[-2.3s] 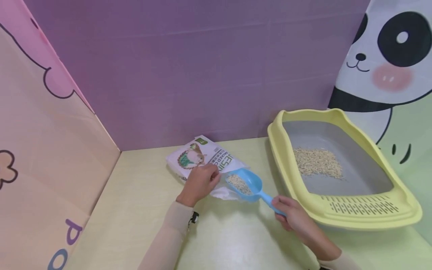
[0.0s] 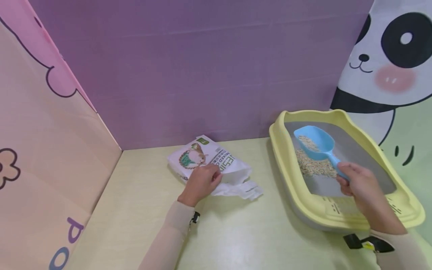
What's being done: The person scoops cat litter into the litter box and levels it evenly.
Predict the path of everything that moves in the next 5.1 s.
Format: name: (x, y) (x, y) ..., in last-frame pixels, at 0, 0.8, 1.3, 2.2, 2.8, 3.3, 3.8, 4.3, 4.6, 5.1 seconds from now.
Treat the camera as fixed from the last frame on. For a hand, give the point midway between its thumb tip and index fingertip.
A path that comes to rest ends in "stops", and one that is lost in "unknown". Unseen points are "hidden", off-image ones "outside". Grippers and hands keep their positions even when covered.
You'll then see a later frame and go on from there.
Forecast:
blue plastic scoop: (320, 147) (331, 159) (333, 163) (331, 166) (334, 165) (336, 162) (337, 162) stops
right hand: (337, 166) (343, 175) (345, 176) (342, 178) (344, 177) (345, 176) stops

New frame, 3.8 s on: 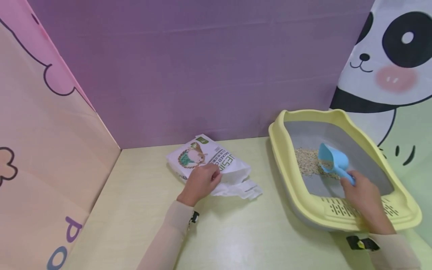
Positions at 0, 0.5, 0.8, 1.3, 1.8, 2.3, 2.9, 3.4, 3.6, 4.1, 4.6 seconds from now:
blue plastic scoop: (336, 162) (337, 161) (338, 161) (338, 160) (341, 148) (321, 138) (265, 163) stops
left hand: (221, 175) (220, 175) (220, 175) (220, 175) (221, 176) (223, 179) (224, 181) (224, 181) (224, 182) (223, 188) (216, 195)
right hand: (345, 176) (346, 176) (347, 177) (347, 176) (354, 169) (327, 162) (272, 174) (267, 179) (266, 180) (267, 180) (256, 177)

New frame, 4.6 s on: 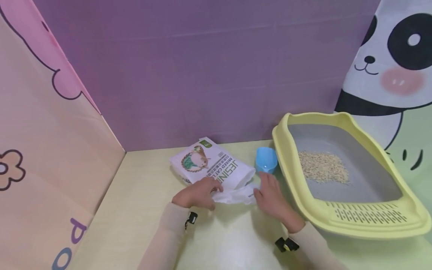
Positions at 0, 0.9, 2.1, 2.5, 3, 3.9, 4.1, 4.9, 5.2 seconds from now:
white cat litter bag: (213, 167) (211, 168) (199, 169) (199, 169) (199, 169) (207, 172) (209, 171) stops
left hand: (219, 198) (210, 188) (189, 179) (189, 178) (187, 177) (193, 173) (194, 172) (187, 170) (192, 174)
right hand: (259, 180) (249, 178) (228, 187) (226, 187) (231, 186) (239, 180) stops

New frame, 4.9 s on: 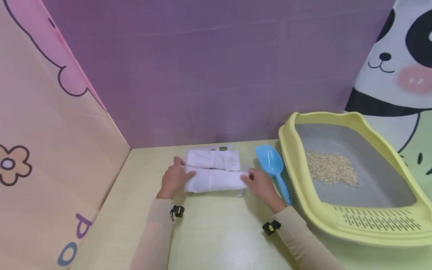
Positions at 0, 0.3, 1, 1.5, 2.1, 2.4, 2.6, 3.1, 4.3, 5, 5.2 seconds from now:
white bag sealing clip: (242, 187) (242, 187) (242, 187) (242, 187) (242, 187) (242, 187) (242, 187) (242, 187) (245, 190) (254, 205) (259, 202)
left hand: (191, 168) (196, 172) (218, 180) (224, 181) stops
right hand: (247, 179) (246, 178) (247, 174) (244, 176) (245, 177) (250, 176) (256, 177) (252, 180) (254, 185) (257, 199) (261, 195)

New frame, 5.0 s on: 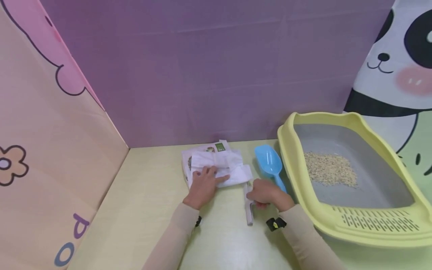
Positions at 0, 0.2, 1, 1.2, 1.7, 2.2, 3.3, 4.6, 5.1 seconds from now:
white bag sealing clip: (248, 204) (254, 201) (246, 189) (244, 190) (235, 199) (235, 195) (230, 189) (225, 185) (225, 183)
left hand: (224, 180) (224, 180) (224, 180) (223, 180) (224, 179) (226, 177) (226, 177) (213, 190) (209, 189)
right hand: (255, 199) (259, 195) (252, 188) (248, 188) (241, 197) (240, 194) (237, 192) (231, 186) (232, 184)

